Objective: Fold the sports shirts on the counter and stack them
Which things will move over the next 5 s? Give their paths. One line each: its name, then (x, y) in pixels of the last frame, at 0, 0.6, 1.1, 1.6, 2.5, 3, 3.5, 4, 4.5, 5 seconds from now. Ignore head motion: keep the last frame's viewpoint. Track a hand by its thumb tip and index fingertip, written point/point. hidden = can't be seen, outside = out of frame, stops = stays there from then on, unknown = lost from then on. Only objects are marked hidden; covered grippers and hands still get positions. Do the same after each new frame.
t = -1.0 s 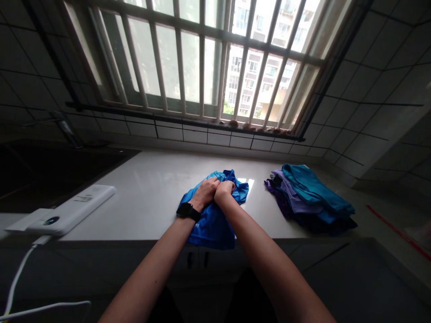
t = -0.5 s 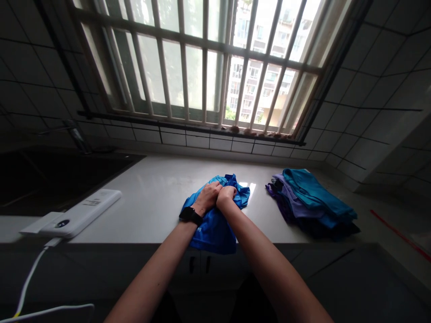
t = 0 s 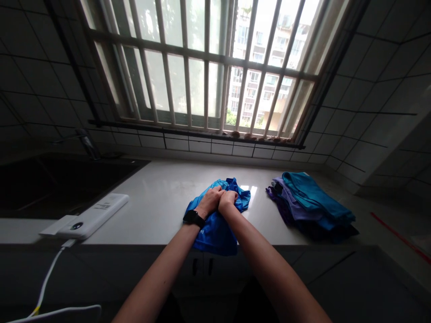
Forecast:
blue Yantai Marathon sports shirt: (217, 219) (217, 219) (217, 219) (217, 218) (222, 212) (229, 223) (214, 201) (216, 197) (221, 210) (220, 210)
left hand: (222, 197)/(224, 200) (224, 198)/(223, 200) (223, 198)/(223, 200) (223, 197)/(225, 197) (220, 194)/(222, 192) (226, 182)/(225, 186) unknown

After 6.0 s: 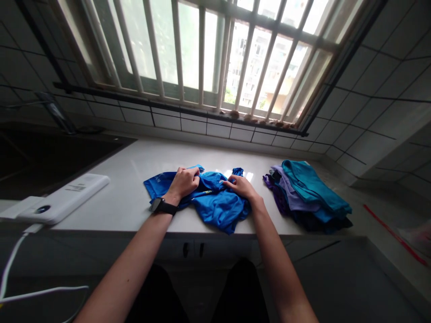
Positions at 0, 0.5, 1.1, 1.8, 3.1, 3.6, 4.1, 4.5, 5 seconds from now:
blue Yantai Marathon sports shirt: (211, 196) (212, 194) (211, 195) (212, 196) (203, 191) (220, 209) (218, 215) (216, 234) (215, 221)
left hand: (197, 177)/(201, 179) (201, 178)/(203, 175) (200, 177)/(201, 176) (201, 178)/(203, 178) (136, 108)/(153, 124) (178, 133)/(169, 141) (201, 190)/(199, 183) (185, 221)/(175, 213) (179, 167)/(169, 168)
right hand: (222, 183)/(226, 185) (236, 168)/(241, 173) (240, 180)/(239, 168) (234, 172)/(239, 174) (264, 139)/(265, 134) (259, 158)/(260, 158) (235, 194)/(236, 189) (234, 206)/(230, 192) (250, 174)/(251, 173)

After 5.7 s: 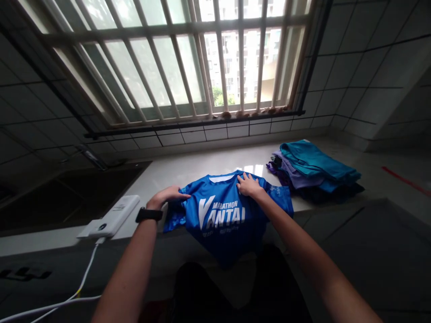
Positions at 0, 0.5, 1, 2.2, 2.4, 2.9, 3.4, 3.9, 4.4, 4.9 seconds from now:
blue Yantai Marathon sports shirt: (226, 216) (220, 214) (223, 209) stops
left hand: (195, 195)/(185, 197) (158, 170)/(153, 166) unknown
right hand: (237, 182)/(237, 176) (237, 180)/(238, 174) (239, 175)/(239, 169) (261, 176)/(259, 171) (282, 185)/(286, 180) (281, 174)/(280, 164) (276, 184)/(274, 168) (275, 183)/(279, 166) (273, 172)/(274, 164) (261, 178)/(260, 182)

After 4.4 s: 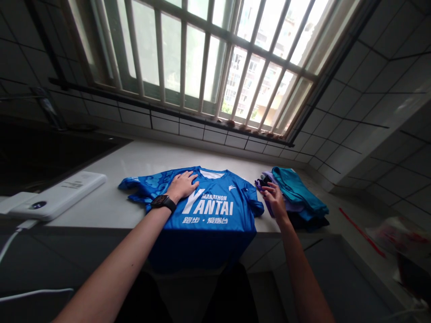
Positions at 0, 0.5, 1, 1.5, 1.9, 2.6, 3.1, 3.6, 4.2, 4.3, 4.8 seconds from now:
left hand: (198, 181)/(197, 175) (197, 181)/(197, 175) (197, 181)/(197, 175) (197, 181)/(198, 175) (198, 181)/(197, 175) (198, 182)/(197, 176) (198, 183)/(197, 177) (140, 188)/(134, 188) (124, 165)/(108, 162) (130, 171)/(115, 166) (138, 168)/(128, 160)
right hand: (263, 191)/(265, 184) (254, 194)/(249, 197) (249, 194)/(249, 196) (254, 193)/(254, 190) (253, 189)/(248, 186) (233, 188)/(233, 183) (230, 187)/(233, 181) (230, 186)/(232, 181) unknown

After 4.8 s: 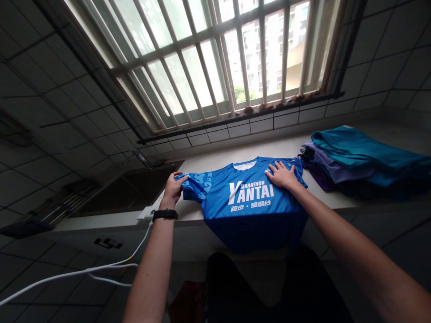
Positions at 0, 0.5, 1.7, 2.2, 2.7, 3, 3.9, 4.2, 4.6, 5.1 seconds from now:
left hand: (189, 177)/(182, 174) (196, 192)/(188, 186) (217, 181)/(210, 187) (207, 180)/(208, 182) (215, 178)/(212, 175) (214, 177)/(214, 175) (215, 174)/(213, 174) (215, 174)/(215, 174) (215, 172)/(219, 172) (210, 161)/(213, 160)

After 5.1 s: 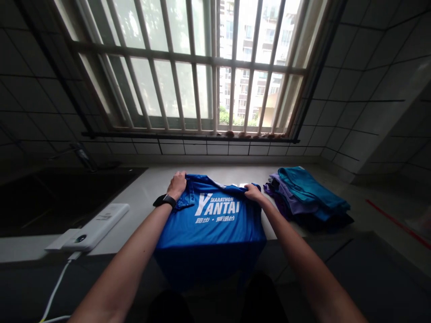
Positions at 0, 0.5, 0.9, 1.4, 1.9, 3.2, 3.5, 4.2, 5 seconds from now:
blue Yantai Marathon sports shirt: (213, 224) (213, 228) (218, 227) (218, 224) (221, 223) (223, 217) (225, 219) (225, 219) (215, 215)
left hand: (183, 177)/(186, 176) (177, 207)/(179, 205) (175, 226)/(185, 221) (184, 203)/(189, 197) (181, 210)/(182, 208) (175, 239)/(174, 239) (171, 241)/(173, 237) (187, 223)/(189, 212) (210, 237)/(211, 242)
right hand: (244, 194)/(239, 190) (247, 209)/(251, 212) (256, 227)/(250, 228) (249, 205)/(245, 205) (252, 204)/(246, 205) (269, 228)/(268, 230) (279, 227)/(274, 224) (260, 220)/(262, 211) (238, 188)/(231, 184)

